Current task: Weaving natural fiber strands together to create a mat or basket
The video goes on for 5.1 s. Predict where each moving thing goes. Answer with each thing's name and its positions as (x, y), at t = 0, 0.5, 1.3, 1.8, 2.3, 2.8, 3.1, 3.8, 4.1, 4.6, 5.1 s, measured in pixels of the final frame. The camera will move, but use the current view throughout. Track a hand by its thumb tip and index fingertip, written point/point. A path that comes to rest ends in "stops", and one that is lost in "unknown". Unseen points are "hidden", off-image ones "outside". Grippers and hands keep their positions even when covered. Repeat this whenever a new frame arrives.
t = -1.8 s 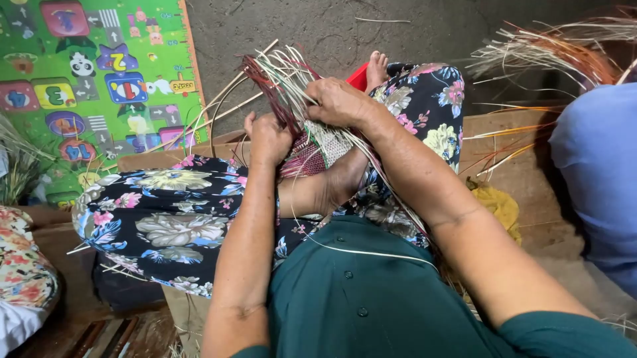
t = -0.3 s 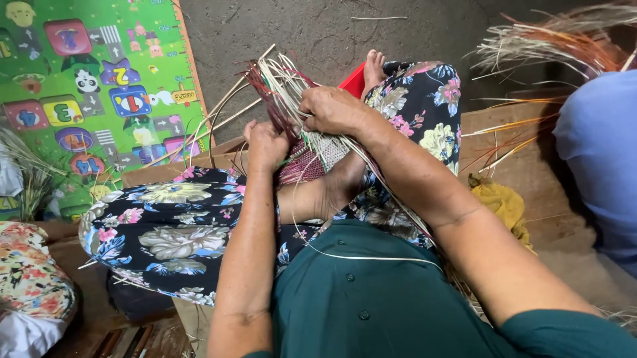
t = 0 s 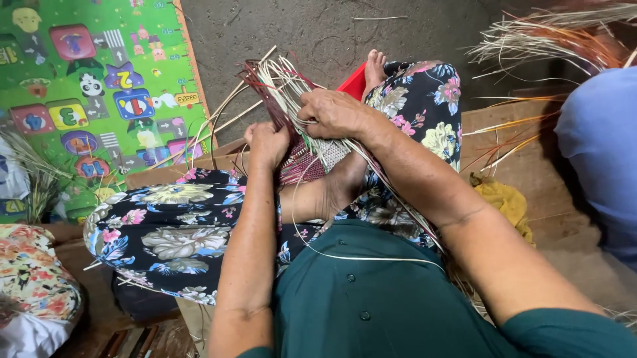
right hand: (310, 130)/(308, 125) (302, 118)/(306, 116) (319, 130)/(311, 121) (303, 111)/(305, 109) (313, 134)/(311, 127) (312, 113)/(308, 115) (311, 117)/(312, 114) (307, 119)/(307, 115) (316, 128)/(313, 125) (313, 122)/(317, 119) (309, 114)/(315, 112)

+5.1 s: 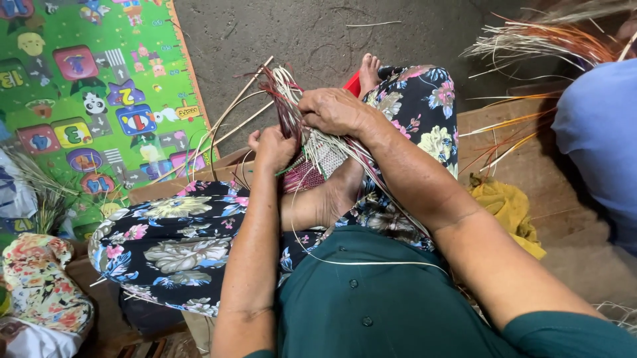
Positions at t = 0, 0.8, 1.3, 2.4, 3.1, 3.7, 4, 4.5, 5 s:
right hand: (303, 121)/(309, 119) (306, 123)/(309, 121) (311, 120)/(313, 119) (305, 129)/(305, 124) (319, 131)/(309, 125) (305, 110)/(300, 112) (306, 124)/(303, 119) (324, 141)/(326, 141) (321, 130)/(322, 132)

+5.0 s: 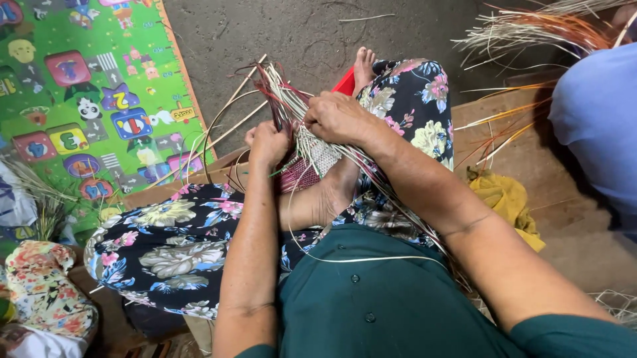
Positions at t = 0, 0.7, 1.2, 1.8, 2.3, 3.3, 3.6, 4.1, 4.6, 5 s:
left hand: (291, 126)/(291, 135) (289, 125)/(285, 136) (291, 126)/(288, 134) (296, 118)/(288, 128) (273, 99)/(270, 116) (224, 113)/(222, 98) (335, 165)/(336, 145) (348, 211)/(348, 181) (281, 132)/(287, 125) (301, 125)/(292, 116)
right hand: (314, 127)/(315, 129) (299, 119)/(300, 117) (293, 133)/(302, 127) (252, 114)/(248, 110) (338, 207)/(315, 116) (537, 250)/(575, 278) (334, 121)/(322, 114) (314, 127)/(322, 130) (313, 124)/(317, 127) (300, 115)/(302, 119)

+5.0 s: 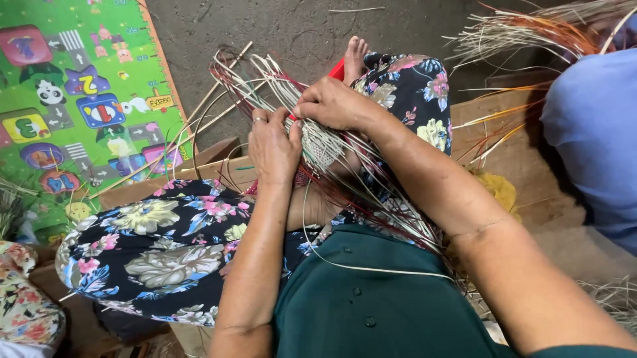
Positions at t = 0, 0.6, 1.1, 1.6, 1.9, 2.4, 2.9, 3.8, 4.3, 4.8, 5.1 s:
maroon and cream fiber weaving: (315, 141) (310, 141) (312, 143) (312, 143) (311, 143) (314, 144) (316, 145) (315, 143) (306, 129) (308, 133) (311, 140)
left hand: (299, 125)/(289, 115) (297, 125)/(295, 124) (303, 135)/(296, 125) (304, 136)/(297, 127) (305, 134)/(297, 128) (307, 136)/(287, 116) (307, 133)/(303, 130) (290, 123)/(292, 107) (314, 148)/(318, 139) (316, 168)/(328, 148) (279, 126)/(285, 115)
right hand: (301, 116)/(302, 119) (310, 124)/(320, 127) (319, 129)/(324, 125) (316, 130)/(327, 131) (319, 136)/(327, 132) (322, 136)/(334, 138) (312, 123)/(315, 127) (302, 112)/(295, 112) (298, 81)/(286, 76) (333, 79)/(320, 71) (313, 105)/(306, 103)

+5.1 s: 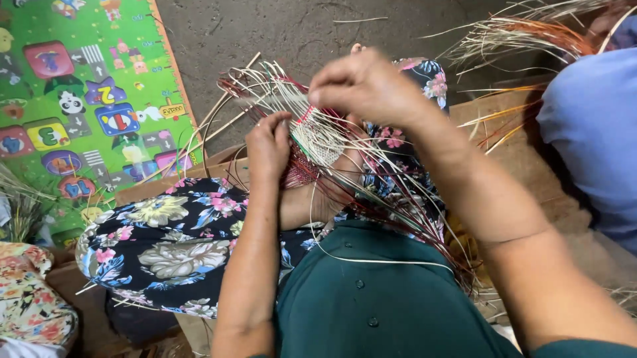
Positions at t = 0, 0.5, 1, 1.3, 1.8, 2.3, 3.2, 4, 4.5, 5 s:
left hand: (283, 126)/(288, 115) (300, 121)/(298, 133) (294, 122)/(296, 129) (294, 124)/(294, 131) (294, 123)/(297, 127) (295, 122)/(297, 127) (304, 127)/(300, 128) stops
right hand: (315, 100)/(308, 99) (348, 115)/(349, 116) (342, 113)/(347, 111) (337, 115)/(340, 113) (326, 121)/(337, 123) (324, 121)/(335, 125) (314, 117)/(322, 119) (301, 121)/(293, 117) (292, 114)/(292, 115) unknown

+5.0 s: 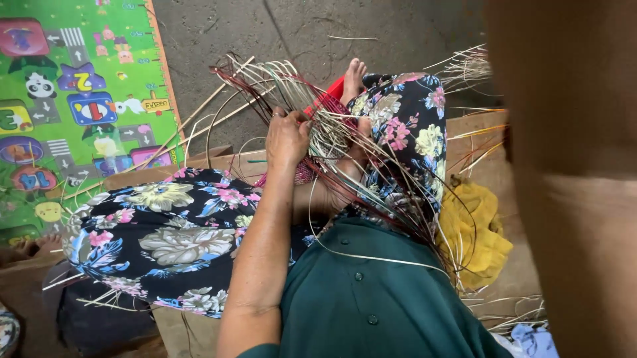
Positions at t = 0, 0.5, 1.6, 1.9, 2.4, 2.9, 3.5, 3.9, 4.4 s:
left hand: (309, 125)/(306, 124) (311, 115)/(305, 116) (315, 114)/(309, 120) (309, 112)/(306, 116) (294, 100)/(290, 99) (320, 122)/(326, 118) (311, 108)/(318, 103) (305, 106)/(311, 101) (314, 127)/(325, 119)

